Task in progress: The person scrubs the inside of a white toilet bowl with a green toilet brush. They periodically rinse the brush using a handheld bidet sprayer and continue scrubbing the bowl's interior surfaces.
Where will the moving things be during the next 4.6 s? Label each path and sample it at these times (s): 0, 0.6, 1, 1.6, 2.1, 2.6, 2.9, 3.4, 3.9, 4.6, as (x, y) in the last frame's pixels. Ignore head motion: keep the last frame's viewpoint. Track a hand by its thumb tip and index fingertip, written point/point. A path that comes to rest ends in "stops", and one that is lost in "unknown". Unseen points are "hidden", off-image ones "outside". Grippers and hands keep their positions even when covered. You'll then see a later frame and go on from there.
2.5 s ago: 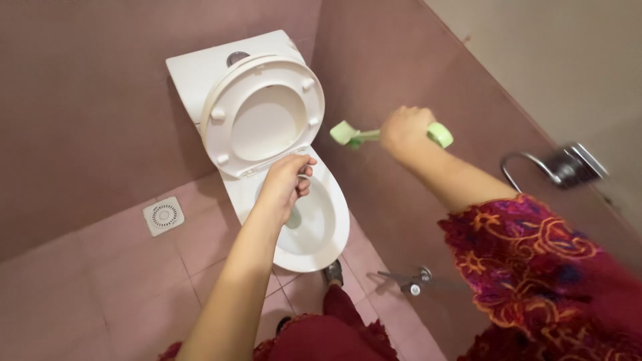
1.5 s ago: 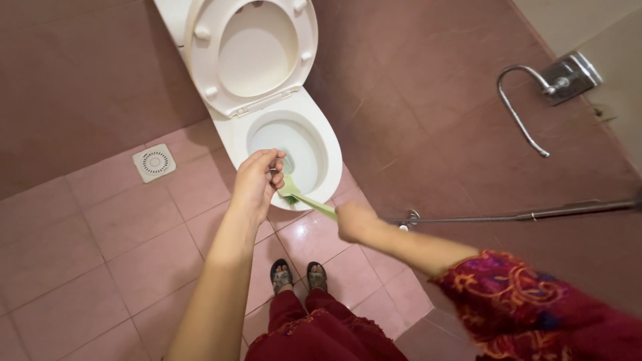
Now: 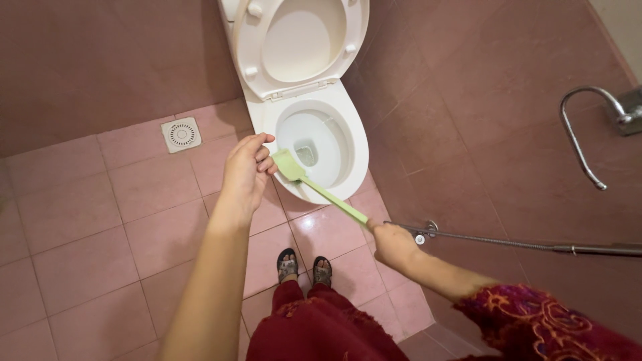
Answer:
green toilet brush: (339, 204) (319, 184) (309, 171) (317, 209) (309, 183) (301, 165) (305, 184) (298, 166) (292, 149) (298, 149)
left hand: (262, 135)/(269, 141) (252, 133)/(260, 137) (238, 138)/(245, 142) (241, 143)/(249, 148) (230, 140)/(237, 145) (232, 144)/(240, 148) (229, 147)/(237, 150) (228, 149)/(236, 152) (240, 150)/(248, 154) (245, 147)/(252, 151)
right hand: (384, 245)/(371, 225) (347, 218)/(339, 202) (337, 202)/(328, 187) (346, 223)/(333, 210) (343, 218)/(335, 200) (329, 195)/(318, 181) (332, 214)/(324, 199) (319, 195)/(311, 182) (315, 176)/(307, 163) (321, 173)/(310, 160)

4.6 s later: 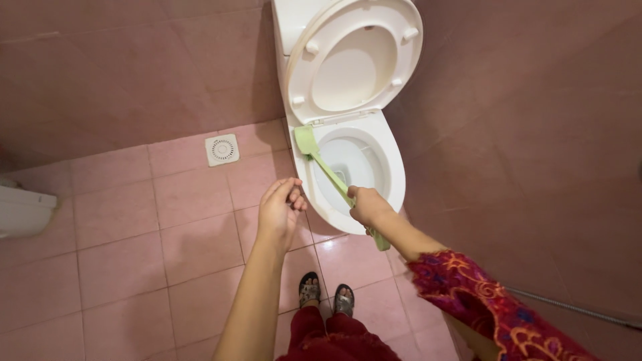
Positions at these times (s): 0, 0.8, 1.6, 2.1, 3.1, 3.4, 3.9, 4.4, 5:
green toilet brush: (339, 185) (336, 191) (340, 208) (377, 270) (373, 267) (408, 293) (388, 278) (387, 233) (408, 230)
left hand: (291, 180)/(297, 184) (289, 179)/(296, 183) (295, 198)/(302, 202) (307, 229)/(316, 232) (318, 245)/(326, 249) (336, 249)/(344, 250) (336, 260)/(345, 262) (358, 257)/(367, 271) (425, 255)/(430, 257)
right hand: (360, 212)/(349, 196) (358, 218)/(346, 201) (359, 235)/(347, 217) (402, 309)/(392, 286) (404, 303)/(384, 278) (450, 334)/(428, 310) (419, 314)/(397, 284) (402, 255)/(410, 234) (513, 259)/(491, 258)

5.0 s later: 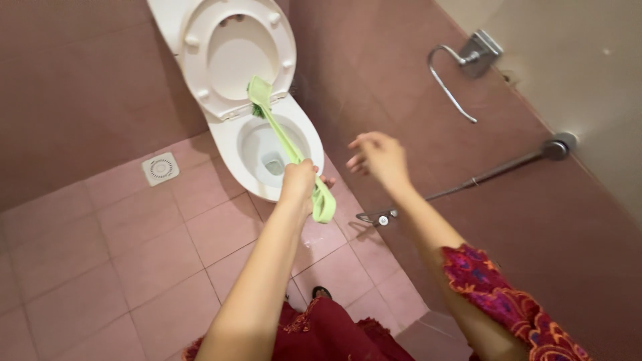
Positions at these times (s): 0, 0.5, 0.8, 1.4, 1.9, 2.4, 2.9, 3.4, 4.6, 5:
green toilet brush: (290, 149) (361, 166) (365, 160) (334, 163) (210, 200) (193, 206) (183, 192) (171, 177) (205, 165) (203, 168)
chrome handheld bidet sprayer: (527, 159) (527, 159) (517, 153) (414, 143) (308, 168) (284, 167) (272, 146) (257, 123) (311, 139) (303, 116)
left hand: (311, 165)/(316, 166) (375, 170)/(376, 172) (380, 163)/(378, 163) (340, 163)/(341, 167) (214, 193)/(214, 193) (195, 197)/(197, 197) (185, 181)/(187, 183) (171, 166)/(175, 169) (207, 155)/(209, 157) (204, 158)/(207, 161)
right hand: (362, 137)/(352, 145) (492, 154)/(531, 163) (495, 143)/(521, 149) (400, 143)/(402, 144) (307, 177)/(317, 179) (287, 177)/(299, 179) (273, 158)/(284, 162) (258, 136)/(268, 141) (313, 151)/(324, 152) (301, 130)/(312, 136)

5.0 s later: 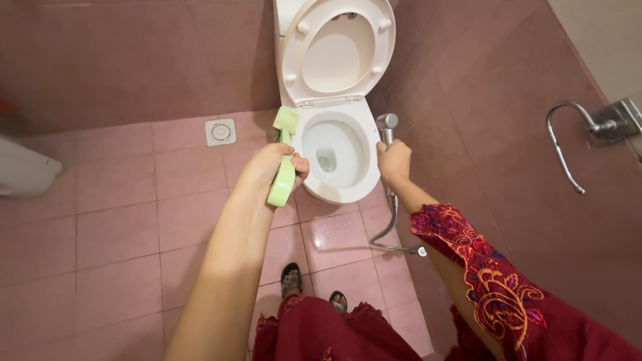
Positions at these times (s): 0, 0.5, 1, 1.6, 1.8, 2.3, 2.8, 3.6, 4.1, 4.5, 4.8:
green toilet brush: (286, 156) (300, 154) (305, 154) (308, 157) (311, 159) (332, 161) (409, 184) (477, 206) (471, 206) (446, 198) (441, 199)
chrome handheld bidet sprayer: (387, 131) (391, 138) (399, 131) (389, 147) (404, 143) (432, 147) (534, 211) (622, 259) (619, 252) (600, 258) (600, 258)
left hand: (292, 147)/(291, 150) (306, 147)/(305, 149) (311, 147)/(310, 150) (315, 149)/(313, 150) (319, 152)/(317, 151) (341, 154)/(337, 153) (420, 180)/(415, 178) (496, 203)/(487, 197) (489, 202)/(479, 195) (464, 191)/(454, 186) (458, 191)/(455, 199)
right hand: (379, 144)/(386, 152) (385, 151)/(391, 158) (391, 143)/(396, 152) (385, 160)/(393, 163) (396, 157)/(405, 159) (417, 154)/(422, 159) (509, 190)/(506, 199) (584, 237)/(581, 247) (590, 232)/(586, 238) (573, 229)/(578, 258) (438, 182)/(409, 202)

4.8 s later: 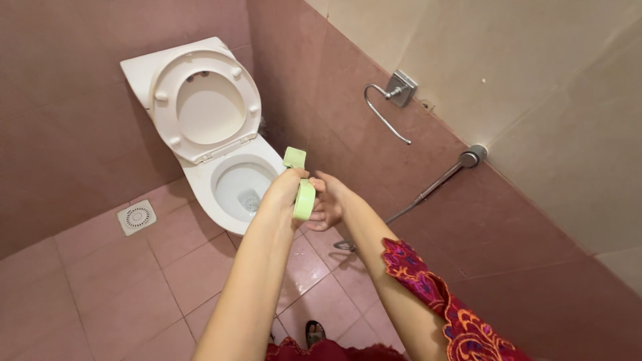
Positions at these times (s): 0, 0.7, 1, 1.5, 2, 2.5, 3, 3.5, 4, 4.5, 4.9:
green toilet brush: (302, 183) (285, 183) (287, 203) (248, 228) (244, 224) (228, 200) (240, 212) (241, 212) (232, 195) (251, 192) (233, 202)
left hand: (311, 170)/(312, 177) (231, 169)/(241, 181) (204, 190)/(210, 194) (154, 193)/(162, 188) (155, 193)/(163, 190) (141, 189)/(149, 186) (145, 189)/(153, 186) (145, 195)/(153, 191) (160, 191)/(168, 188) (163, 188)/(171, 185) (163, 187)/(172, 184)
right hand: (318, 173)/(305, 199) (280, 181)/(280, 187) (287, 212)/(288, 213) (255, 235)/(254, 235) (262, 230)/(249, 221) (238, 206)/(230, 198) (251, 218)/(240, 208) (250, 217)/(243, 207) (238, 201)/(233, 191) (256, 197)/(251, 186) (242, 207)/(235, 198)

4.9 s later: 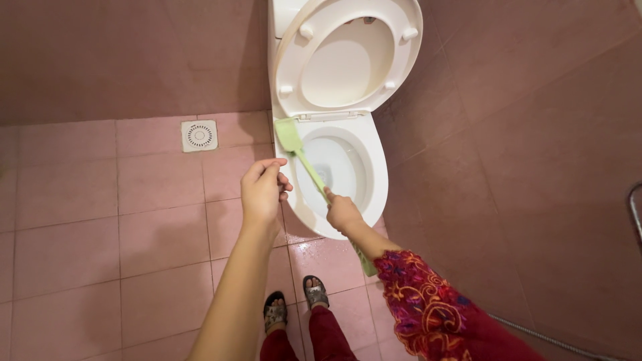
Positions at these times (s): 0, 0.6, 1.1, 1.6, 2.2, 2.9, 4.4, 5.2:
green toilet brush: (324, 192) (373, 187) (358, 191) (357, 189) (407, 201) (405, 214) (398, 204) (406, 203)
left hand: (275, 165)/(285, 163) (278, 165)/(287, 163) (291, 164)/(300, 163) (306, 164)/(315, 165) (316, 165)/(324, 165) (324, 164)/(332, 163) (323, 168)/(330, 168) (328, 172)/(335, 172)
right hand: (333, 205)/(327, 186) (384, 204)/(377, 182) (359, 205)/(358, 187) (365, 205)/(358, 186) (405, 214)/(412, 200) (409, 229)/(409, 210) (401, 218)/(401, 199) (406, 205)/(412, 196)

